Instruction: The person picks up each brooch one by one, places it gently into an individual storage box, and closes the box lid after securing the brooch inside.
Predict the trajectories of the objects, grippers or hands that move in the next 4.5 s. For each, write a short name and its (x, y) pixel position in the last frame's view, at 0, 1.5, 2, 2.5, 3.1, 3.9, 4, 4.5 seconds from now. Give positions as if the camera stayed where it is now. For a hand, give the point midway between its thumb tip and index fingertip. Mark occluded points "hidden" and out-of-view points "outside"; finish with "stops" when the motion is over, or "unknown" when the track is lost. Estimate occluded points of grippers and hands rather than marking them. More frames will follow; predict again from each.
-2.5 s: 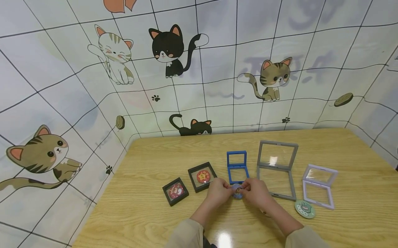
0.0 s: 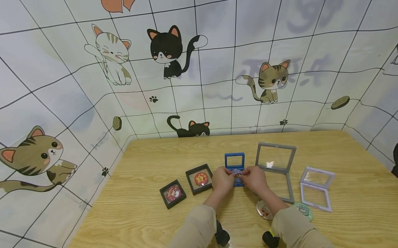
left hand: (236, 175) (234, 179) (232, 174) (226, 154) (233, 159) (236, 171) stops
right hand: (244, 177) (244, 180) (250, 184) (249, 188) (248, 187) stops

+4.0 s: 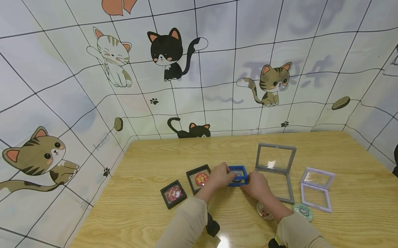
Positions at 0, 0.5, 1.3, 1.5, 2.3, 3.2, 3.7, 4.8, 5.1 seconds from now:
left hand: (235, 174) (234, 176) (234, 181) (235, 181) (234, 180) (235, 179) (255, 203) (262, 216) (263, 210)
right hand: (248, 187) (246, 187) (246, 192) (246, 192) (246, 192) (251, 189) (275, 208) (277, 222) (279, 217)

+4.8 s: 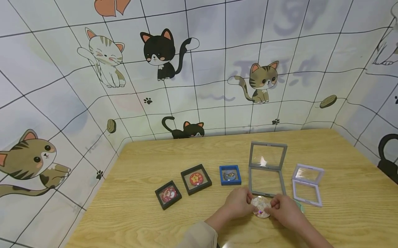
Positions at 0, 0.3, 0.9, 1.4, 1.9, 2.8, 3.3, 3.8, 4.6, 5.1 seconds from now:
cream round brooch: (261, 207) (263, 203) (266, 188) (266, 181) stops
left hand: (257, 206) (258, 201) (263, 186) (262, 179) (261, 178) (261, 178) (262, 178) (262, 179) (260, 183) (260, 184)
right hand: (272, 210) (273, 206) (277, 192) (277, 184) stops

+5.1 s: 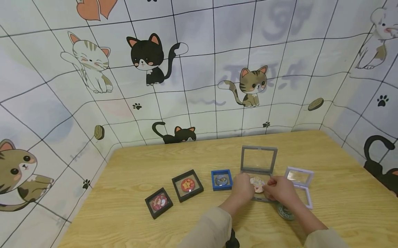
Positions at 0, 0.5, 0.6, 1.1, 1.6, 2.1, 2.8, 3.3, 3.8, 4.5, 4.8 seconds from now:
large gray storage box: (257, 174) (257, 174) (257, 174) (258, 174) (257, 174) (258, 178) (258, 184) stops
left hand: (252, 188) (243, 173) (242, 165) (246, 155) (249, 154) (252, 159) (251, 177) (249, 182) stops
right hand: (269, 188) (275, 196) (275, 198) (275, 204) (275, 204) (274, 204) (274, 205) (275, 202) stops

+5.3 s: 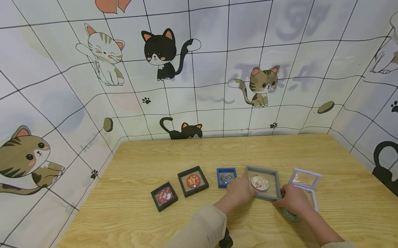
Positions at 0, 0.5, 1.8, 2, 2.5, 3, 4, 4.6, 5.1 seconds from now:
green round brooch: (291, 213) (291, 213) (291, 211) (290, 211) (293, 204) (299, 197) (305, 195) stops
left hand: (254, 184) (253, 194) (285, 216) (285, 213) (290, 203) (295, 197) (302, 196) (300, 198) (300, 199)
right hand: (280, 202) (293, 201) (300, 216) (300, 215) (304, 210) (310, 204) (315, 199) stops

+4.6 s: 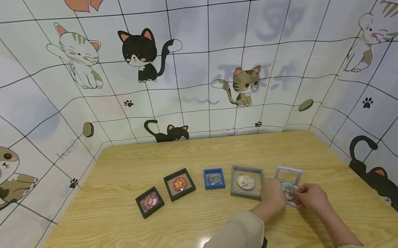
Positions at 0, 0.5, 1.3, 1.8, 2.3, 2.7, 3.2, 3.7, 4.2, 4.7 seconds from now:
left hand: (284, 195) (284, 196) (284, 198) (284, 199) (280, 174) (284, 175) (286, 178) (286, 177) (287, 186) (284, 188)
right hand: (298, 196) (297, 196) (297, 196) (296, 196) (302, 199) (296, 205) stops

